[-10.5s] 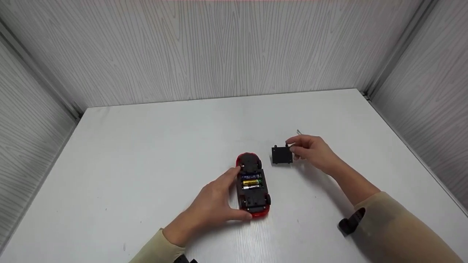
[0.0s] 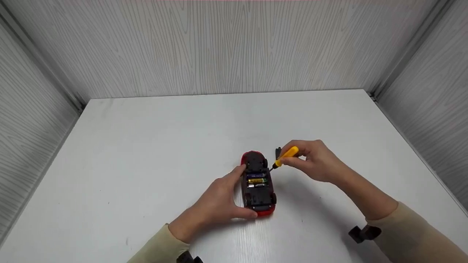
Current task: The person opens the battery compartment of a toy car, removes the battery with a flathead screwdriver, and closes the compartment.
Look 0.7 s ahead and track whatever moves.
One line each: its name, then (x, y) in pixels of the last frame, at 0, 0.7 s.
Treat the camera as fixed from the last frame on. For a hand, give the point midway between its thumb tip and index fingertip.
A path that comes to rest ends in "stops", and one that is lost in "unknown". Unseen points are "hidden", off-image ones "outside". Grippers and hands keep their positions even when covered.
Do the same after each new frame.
right hand: (278, 157) (287, 155)

